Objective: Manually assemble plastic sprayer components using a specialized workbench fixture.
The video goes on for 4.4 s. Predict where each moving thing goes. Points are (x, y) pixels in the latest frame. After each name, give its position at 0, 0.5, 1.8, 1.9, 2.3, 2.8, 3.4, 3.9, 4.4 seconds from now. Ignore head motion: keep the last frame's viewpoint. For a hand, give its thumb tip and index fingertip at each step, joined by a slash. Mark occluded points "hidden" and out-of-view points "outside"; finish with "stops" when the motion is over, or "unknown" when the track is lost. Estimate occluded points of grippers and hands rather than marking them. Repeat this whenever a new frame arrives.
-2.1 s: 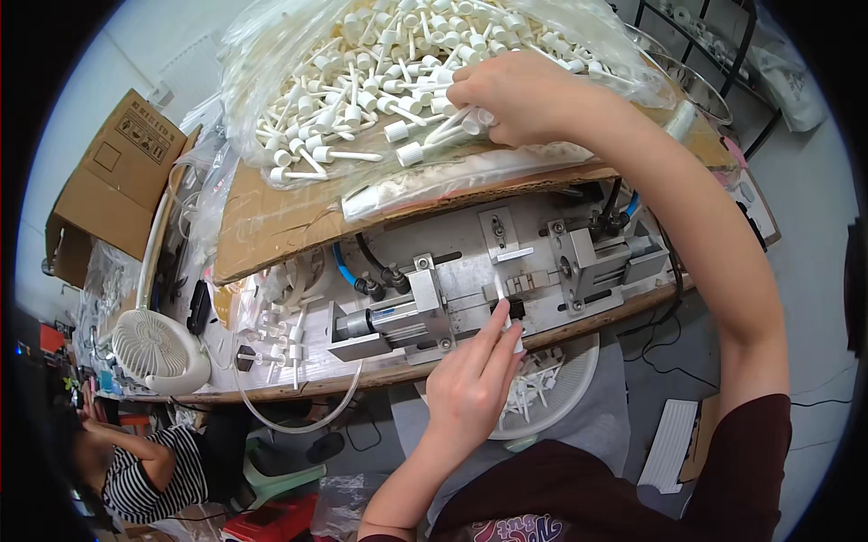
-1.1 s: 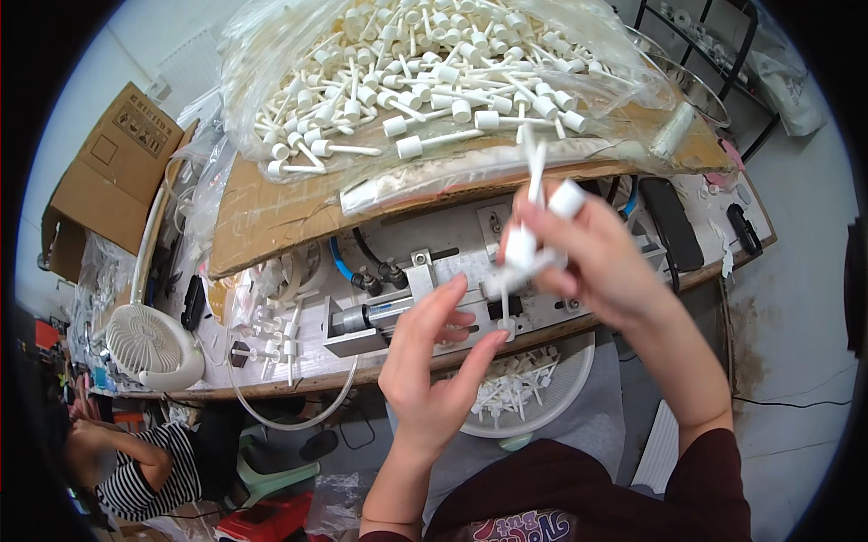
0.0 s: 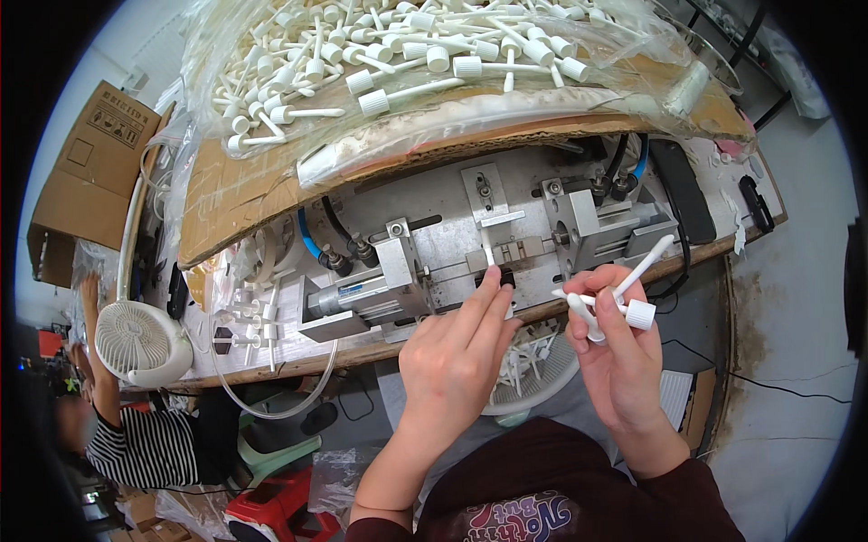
bunch of white sprayer nozzles: (613, 301) (592, 309) hidden hidden hidden hidden hidden hidden hidden
white plastic sprayer nozzle: hidden hidden (490, 286) (493, 269) (491, 262) hidden hidden hidden hidden
white plastic sprayer nozzle: hidden hidden (618, 310) (620, 286) (606, 302) (473, 290) (491, 253) (490, 254) hidden
bunch of white sprayer nozzles: hidden hidden hidden hidden hidden hidden (448, 32) outside (554, 4)
left hand: (507, 326)/(508, 295) (534, 366)/(531, 333) (505, 339)/(501, 306) (503, 329)/(504, 303) (510, 323)/(506, 296) (492, 345)/(489, 309) (503, 322)/(505, 295) (504, 322)/(503, 295) (520, 353)/(494, 286)
right hand: (607, 291)/(586, 278) (559, 313)/(541, 307) (573, 313)/(564, 315) (603, 305)/(582, 338) (605, 308)/(580, 294) (524, 190)/(515, 123) (481, 59)/(460, 31) (452, 11)/(461, 7) outside

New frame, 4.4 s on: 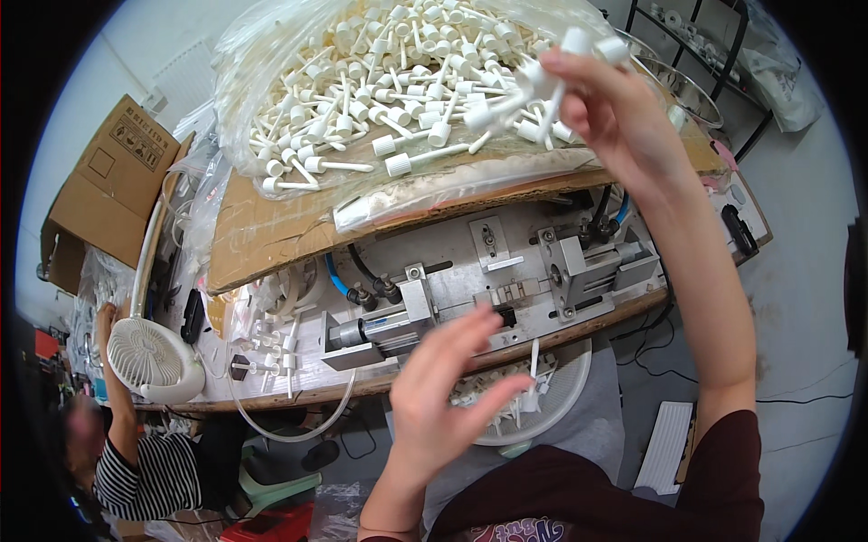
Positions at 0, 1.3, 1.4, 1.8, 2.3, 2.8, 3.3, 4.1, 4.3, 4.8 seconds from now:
bunch of white sprayer nozzles: (545, 84) (598, 336) (595, 341) (596, 320) (616, 311) (593, 327) (611, 340) (558, 366) (581, 353) (580, 347)
white plastic sprayer nozzle: hidden hidden hidden (524, 380) (494, 299) (497, 314) hidden hidden hidden hidden
white plastic sprayer nozzle: hidden hidden hidden hidden hidden (562, 345) (493, 306) hidden hidden hidden
white plastic sprayer nozzle: hidden hidden hidden hidden hidden hidden hidden (525, 342) (493, 308) (493, 301)
left hand: (520, 375)/(498, 319) (505, 354)/(508, 326) (506, 355)/(507, 323) (532, 438)/(518, 394) (506, 352)/(503, 329) (548, 393)/(546, 356) (507, 360)/(506, 336) (529, 391)/(522, 362) (506, 363)/(506, 338) (510, 363)/(504, 330)
right hand: (552, 59)/(535, 65) (626, 311)/(611, 307) (620, 319)/(609, 314) (601, 315)/(586, 308) (607, 309)/(599, 292) (568, 348)/(556, 334) (573, 352)/(578, 334) (549, 366)/(547, 341) (572, 344)/(569, 317) (578, 343)/(571, 320)

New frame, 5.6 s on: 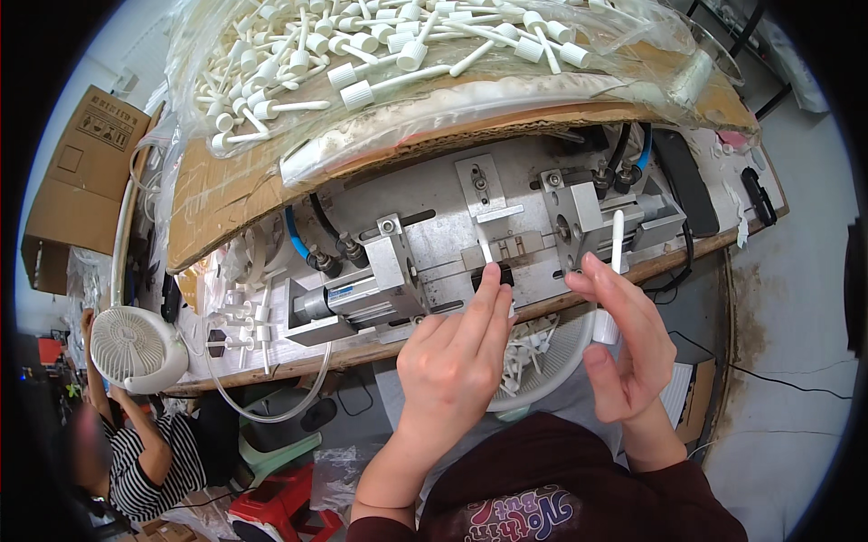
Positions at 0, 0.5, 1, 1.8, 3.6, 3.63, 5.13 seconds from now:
white plastic sprayer nozzle: (488, 259) (489, 257) (498, 288) hidden hidden hidden hidden
white plastic sprayer nozzle: (613, 278) (573, 294) (525, 271) (490, 284) hidden hidden hidden
bunch of white sprayer nozzles: hidden hidden hidden hidden (550, 290) (568, 280) (605, 317)
left hand: (500, 321)/(500, 296) (501, 320)/(505, 293) (504, 354)/(505, 328) (532, 430)/(530, 391) (523, 435)/(489, 373) (518, 431)/(482, 373) (508, 360)/(510, 331)
right hand: (573, 335)/(593, 279) (556, 348)/(567, 323) (541, 327)/(538, 299) (488, 298)/(488, 257) (525, 281)/(527, 258) (534, 275)/(539, 254) (566, 308)/(582, 277)

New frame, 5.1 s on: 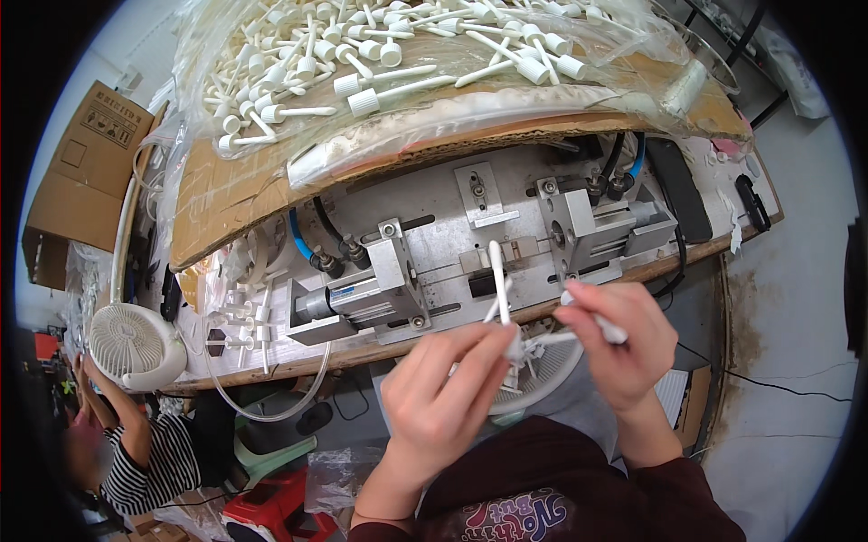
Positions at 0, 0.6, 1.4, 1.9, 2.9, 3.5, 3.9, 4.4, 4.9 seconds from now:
bunch of white sprayer nozzles: (597, 318) (594, 346) hidden hidden hidden hidden hidden hidden hidden
white plastic sprayer nozzle: (503, 301) (484, 264) hidden hidden hidden hidden hidden hidden hidden
white plastic sprayer nozzle: hidden hidden (582, 313) (556, 292) (483, 257) hidden hidden hidden hidden
bunch of white sprayer nozzles: hidden hidden hidden hidden (523, 50) (565, 21) (529, 308) (576, 310) (591, 286)
white plastic sprayer nozzle: hidden hidden hidden hidden hidden hidden hidden (536, 390) (485, 262)
left hand: (503, 361)/(505, 332) (503, 334)/(505, 304) (501, 327)/(502, 300) (528, 345)/(524, 315) (494, 319)/(500, 294) (511, 334)/(500, 292) (473, 360)/(464, 303) (517, 441)/(525, 391) (497, 326)/(500, 297)
right hand: (559, 311)/(575, 280) (600, 294)/(582, 310) (612, 289)/(580, 255) (579, 321)/(575, 261) (529, 60)/(533, 29) (561, 53)/(543, 35) (539, 335)/(509, 289) (560, 343)/(531, 289) (580, 293)/(547, 282)

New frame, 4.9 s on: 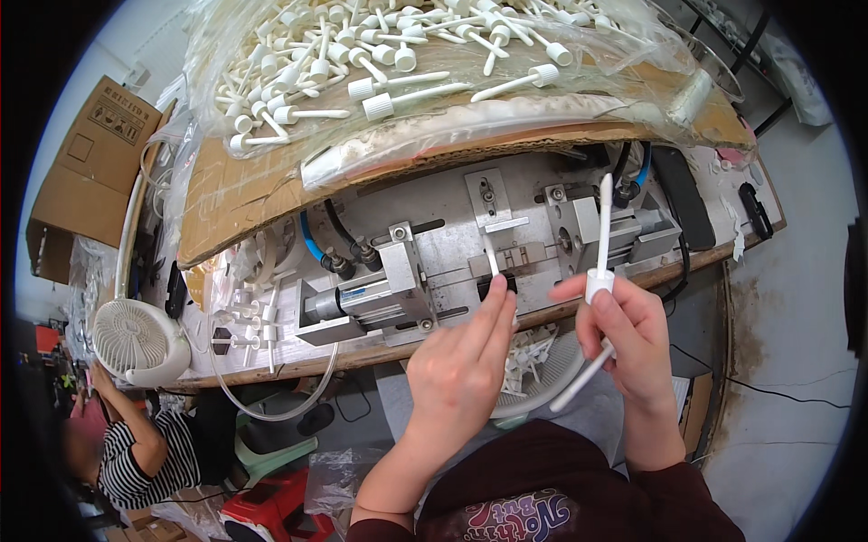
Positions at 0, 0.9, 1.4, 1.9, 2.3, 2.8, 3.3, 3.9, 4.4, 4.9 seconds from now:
white plastic sprayer nozzle: hidden (521, 327) (492, 265) (494, 276) hidden hidden hidden hidden hidden hidden
white plastic sprayer nozzle: hidden (577, 418) (557, 330) (522, 318) (476, 316) (504, 325) (499, 292) (491, 257) (491, 257) (496, 264)
bunch of white sprayer nozzles: hidden hidden hidden hidden hidden (387, 70) (466, 63) (445, 75) outside (557, 86)
left hand: (504, 329)/(507, 301) (534, 374)/(534, 342) (499, 328)/(504, 299) (537, 360)/(540, 327) (490, 366)/(487, 338) (504, 376)/(508, 348) (507, 341)/(507, 311) (507, 326)/(508, 297) (505, 326)/(508, 299) (516, 336)/(513, 307)
right hand: (586, 298)/(554, 287) (530, 370)/(533, 380) (591, 342)/(569, 312) (550, 346)/(545, 294) (440, 139)/(455, 52) (381, 97)/(374, 67) (472, 89)/(451, 53) (477, 98)/(474, 69) (449, 21)/(458, 12) (544, 125)/(520, 115)

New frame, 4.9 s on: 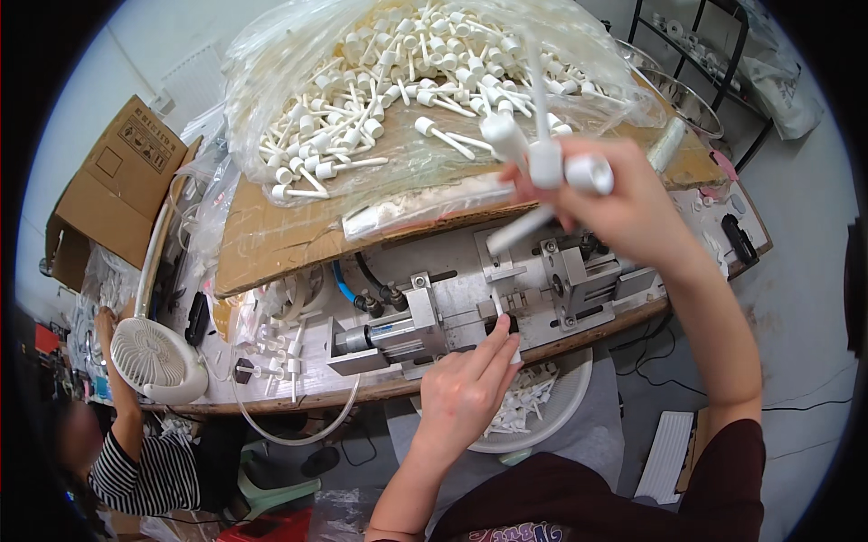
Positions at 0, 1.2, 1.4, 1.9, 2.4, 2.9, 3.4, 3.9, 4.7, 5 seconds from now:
bunch of white sprayer nozzles: (542, 163) (602, 365) (607, 367) (561, 362) (578, 349) hidden hidden hidden hidden hidden
white plastic sprayer nozzle: hidden hidden hidden (546, 374) (497, 310) hidden hidden hidden hidden hidden
white plastic sprayer nozzle: hidden hidden hidden hidden hidden (565, 380) (599, 358) (552, 334) (496, 308) (497, 306)
left hand: (517, 369)/(514, 343) (509, 367)/(511, 342) (507, 360)/(508, 336) (540, 413)/(543, 380) (508, 360)/(509, 337) (552, 407)/(550, 389) (500, 369)/(505, 343) (503, 364)/(506, 340) (559, 499)/(577, 492) outside
right hand: (533, 194)/(515, 186) (583, 361)/(580, 341) (591, 363)/(591, 340) (553, 372)/(542, 338) (563, 351)/(562, 331) (537, 382)/(531, 353) (593, 401)/(590, 312) (541, 382)/(551, 352) (519, 360)/(512, 343) (510, 355)/(510, 338)

